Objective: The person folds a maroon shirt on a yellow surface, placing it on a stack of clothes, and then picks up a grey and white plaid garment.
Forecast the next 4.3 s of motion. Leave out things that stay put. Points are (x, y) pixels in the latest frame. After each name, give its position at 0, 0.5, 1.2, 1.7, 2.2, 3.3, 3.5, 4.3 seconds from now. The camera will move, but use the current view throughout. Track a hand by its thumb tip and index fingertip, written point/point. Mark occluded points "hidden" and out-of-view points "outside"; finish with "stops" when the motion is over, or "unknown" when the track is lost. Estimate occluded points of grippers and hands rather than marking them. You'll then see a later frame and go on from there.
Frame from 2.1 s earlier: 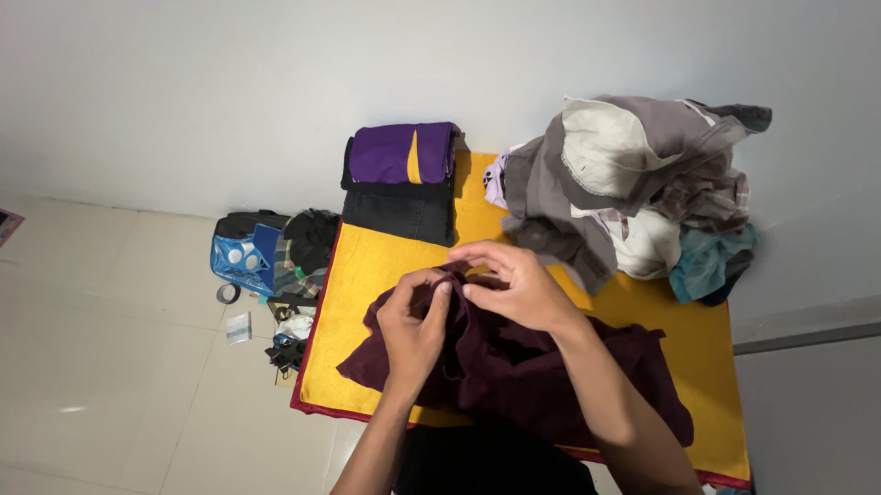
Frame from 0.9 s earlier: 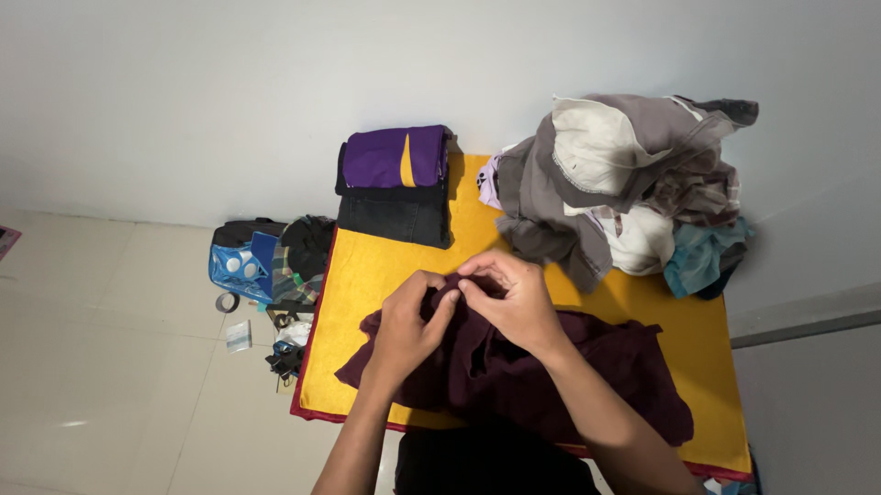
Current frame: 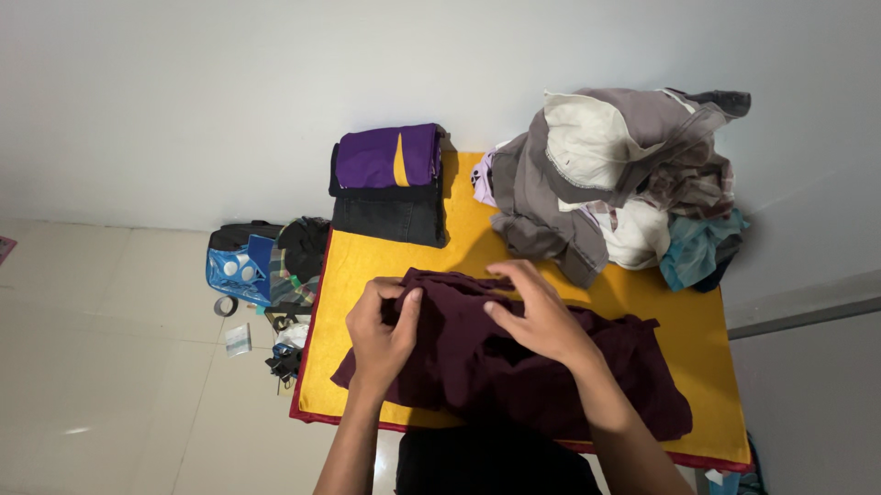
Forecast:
maroon shirt: (507, 366) (499, 375) (501, 366) (502, 368) (502, 363) (484, 353) (485, 352) (373, 303)
left hand: (417, 289)/(401, 296) (410, 307)/(395, 311) (392, 300)/(377, 306) (393, 297)/(379, 299) (404, 298)/(403, 292) (346, 284)/(344, 287) (344, 286)/(343, 288) (147, 319)/(153, 335)
right hand: (489, 309)/(496, 272) (484, 338)/(491, 316) (493, 311)/(500, 302) (495, 309)/(500, 287) (480, 306)/(483, 287) (600, 339)/(589, 316) (588, 336)/(578, 320) (667, 324)/(666, 310)

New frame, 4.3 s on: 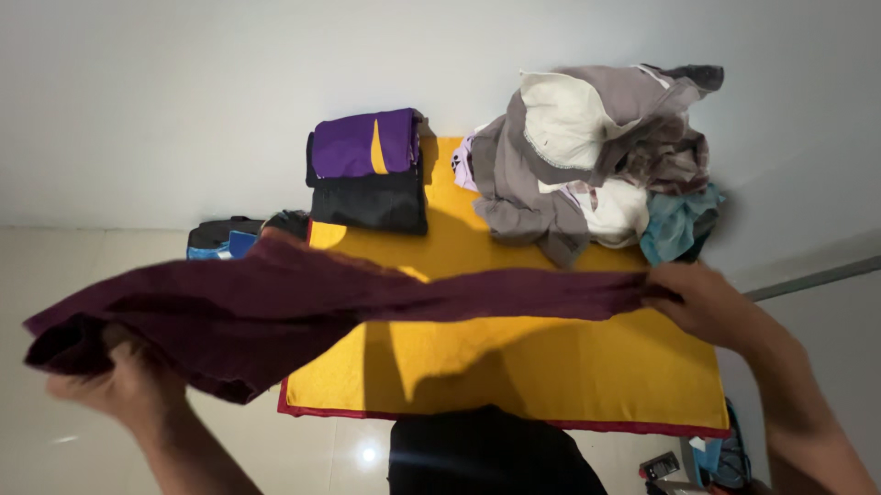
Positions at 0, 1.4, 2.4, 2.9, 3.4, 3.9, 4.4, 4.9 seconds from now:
maroon shirt: (358, 296) (445, 324) (445, 326) (445, 327) (447, 322) (448, 313) (443, 319) (440, 328)
left hand: (120, 320)/(128, 338) (298, 348)/(285, 356) (390, 313)/(397, 290) (406, 288)/(401, 279) (405, 276)/(400, 266) (460, 370)/(461, 336) (332, 361)/(319, 333) (392, 337)/(377, 306)
right hand: (649, 306)/(648, 292) (607, 348)/(621, 347) (570, 292)/(572, 272) (552, 277)/(552, 270) (553, 263)/(550, 253) (493, 346)/(492, 315) (583, 330)/(592, 303) (475, 336)/(470, 310)

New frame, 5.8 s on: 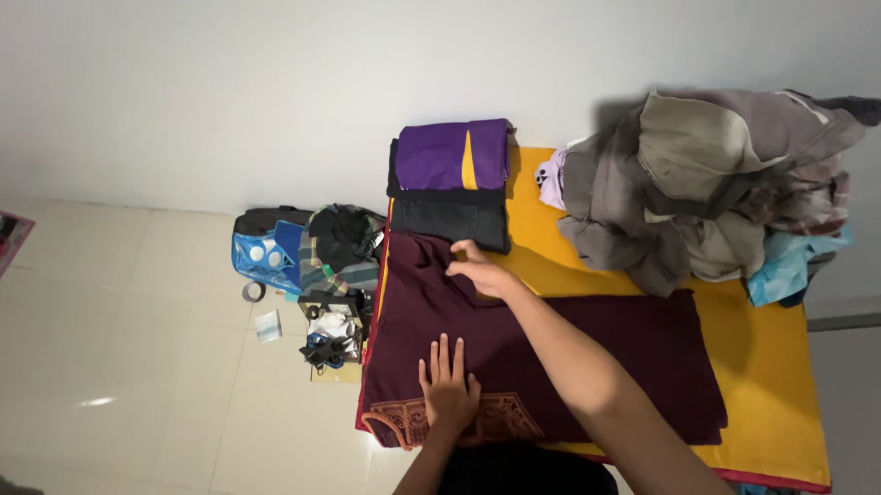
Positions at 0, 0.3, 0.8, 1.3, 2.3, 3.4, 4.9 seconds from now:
maroon shirt: (516, 360) (512, 357) (518, 359) (520, 362) (543, 359) (607, 365) (551, 354)
left hand: (470, 374)/(458, 337) (471, 376)/(458, 339) (429, 319)/(415, 287) (411, 257)/(410, 238) (382, 357)/(364, 335) (519, 335)/(510, 310) (515, 402)/(498, 355)
right hand: (447, 268)/(449, 247) (439, 272)/(454, 222) (472, 251)/(467, 236) (466, 253)/(455, 248) (456, 390)/(440, 370) (522, 316)/(515, 315) (502, 320)/(518, 301)

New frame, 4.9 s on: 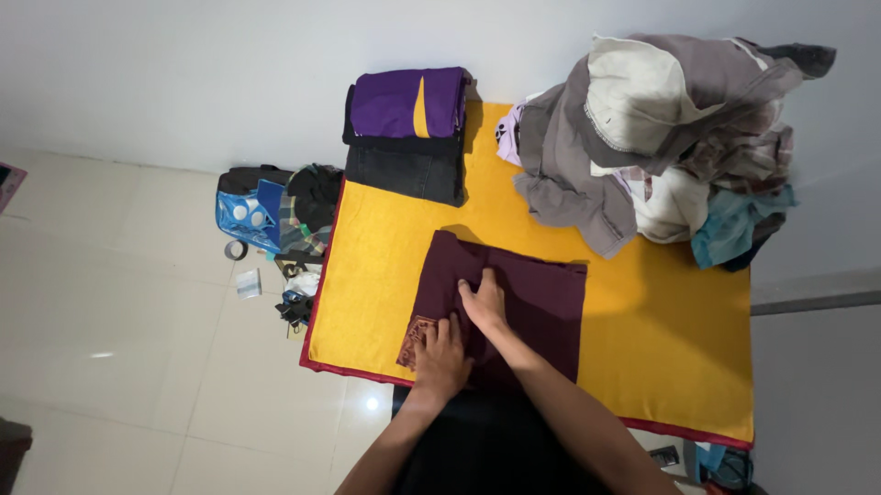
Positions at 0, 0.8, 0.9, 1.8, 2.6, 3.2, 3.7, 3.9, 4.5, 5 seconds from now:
maroon shirt: (507, 313) (506, 311) (507, 313) (512, 308) (531, 326) (473, 299) (465, 301) (461, 293) (464, 299) (404, 119)
left hand: (468, 356)/(455, 312) (437, 319)/(413, 295) (437, 321)/(424, 298) (510, 361)/(515, 351) (499, 366)/(486, 320) (435, 279)/(439, 249) (427, 298)/(417, 265) (395, 298)/(380, 268) (417, 302)/(406, 297) (336, 110)/(309, 101)
right hand: (463, 280)/(480, 263) (455, 294)/(455, 283) (450, 293)/(453, 281) (534, 300)/(537, 281) (560, 320)/(590, 297) (499, 273)/(515, 243) (497, 279)/(503, 253) (517, 271)/(520, 244) (506, 301)/(509, 296) (469, 126)/(474, 116)

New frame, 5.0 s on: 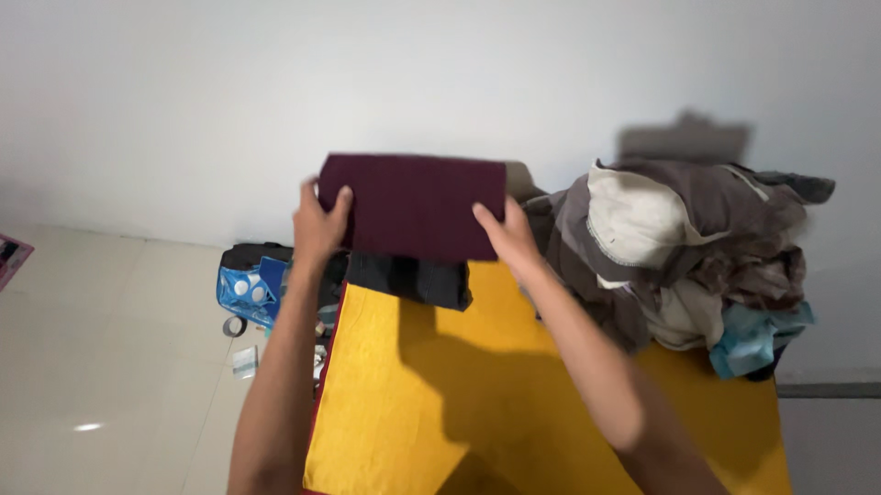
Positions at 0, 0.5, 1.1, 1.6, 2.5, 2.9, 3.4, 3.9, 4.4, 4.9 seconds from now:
maroon shirt: (413, 206) (414, 196) (417, 189) stops
grey trousers with white and plaid lining: (654, 237) (654, 237) (660, 216) (614, 277) (528, 350) (545, 377) (542, 386) (543, 405) (557, 424) (574, 432)
left hand: (347, 191)/(321, 179) (393, 214)/(379, 187) (430, 300)/(427, 272) (506, 430)/(493, 379) (447, 408)/(459, 402) (449, 421)/(442, 383) (445, 407)/(393, 425) (522, 433)/(513, 435) (537, 459)/(539, 454) outside/(561, 479)
right hand: (477, 209)/(483, 196) (435, 216)/(436, 184) (552, 200)/(570, 168) (555, 327)/(564, 325) (513, 460)/(523, 406) (580, 392)/(577, 395) (582, 391)/(573, 394) (570, 402)/(557, 400) (581, 460)/(568, 430) outside/(599, 494)

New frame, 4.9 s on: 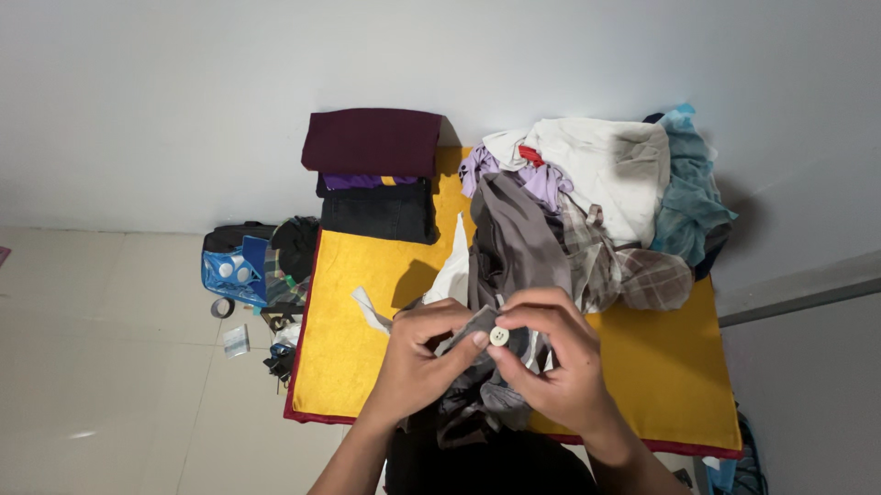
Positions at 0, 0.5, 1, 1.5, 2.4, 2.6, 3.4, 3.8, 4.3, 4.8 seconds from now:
right hand: (494, 345)/(506, 319) (506, 343)/(518, 339) (501, 348)/(513, 357) (502, 339)/(511, 328) (508, 330)/(515, 327) (512, 332)/(516, 330) (505, 342)/(513, 341) (513, 339)/(535, 313) (509, 335)/(515, 331) (510, 342)/(516, 339)

